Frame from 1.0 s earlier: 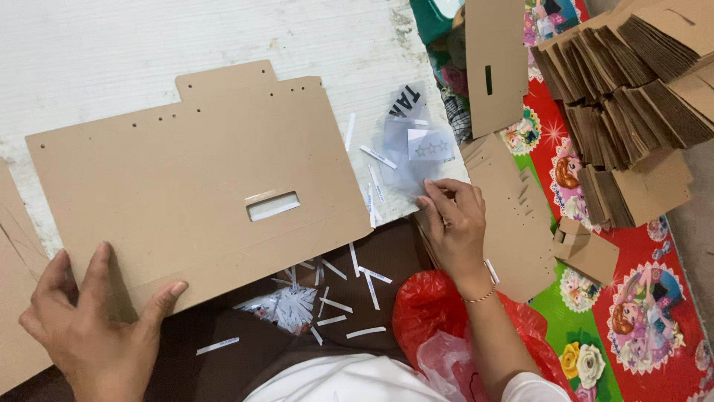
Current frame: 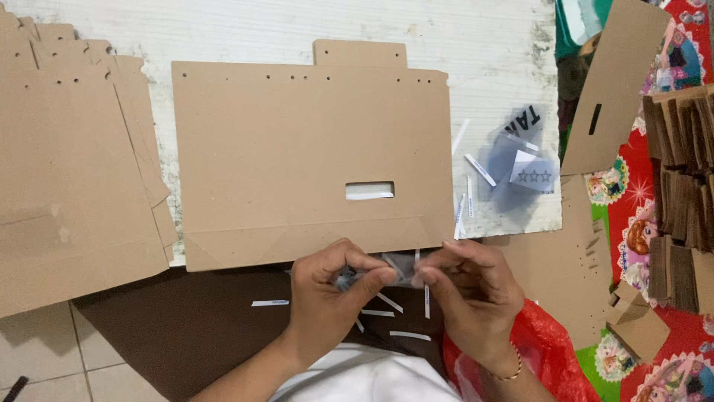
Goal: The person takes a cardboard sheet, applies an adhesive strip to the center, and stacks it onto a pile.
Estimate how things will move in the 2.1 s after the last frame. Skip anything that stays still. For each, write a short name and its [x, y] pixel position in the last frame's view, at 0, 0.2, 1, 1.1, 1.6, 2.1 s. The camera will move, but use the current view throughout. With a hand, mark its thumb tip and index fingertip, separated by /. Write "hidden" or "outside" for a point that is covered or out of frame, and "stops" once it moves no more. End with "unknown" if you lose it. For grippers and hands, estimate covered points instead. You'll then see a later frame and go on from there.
small clear plastic film: [402, 268] [420, 257] [391, 217] [378, 207] [368, 190] [365, 187]
left hand: [391, 271]/[388, 274] [387, 273]/[376, 275] [349, 238]/[344, 227] [329, 225]/[330, 211] [330, 221]/[329, 206] [319, 229]/[345, 197]
right hand: [429, 274]/[453, 244] [456, 240]/[467, 224] [425, 210]/[427, 208] [412, 197]/[415, 192] [388, 190]/[390, 185] [385, 186]/[388, 182]

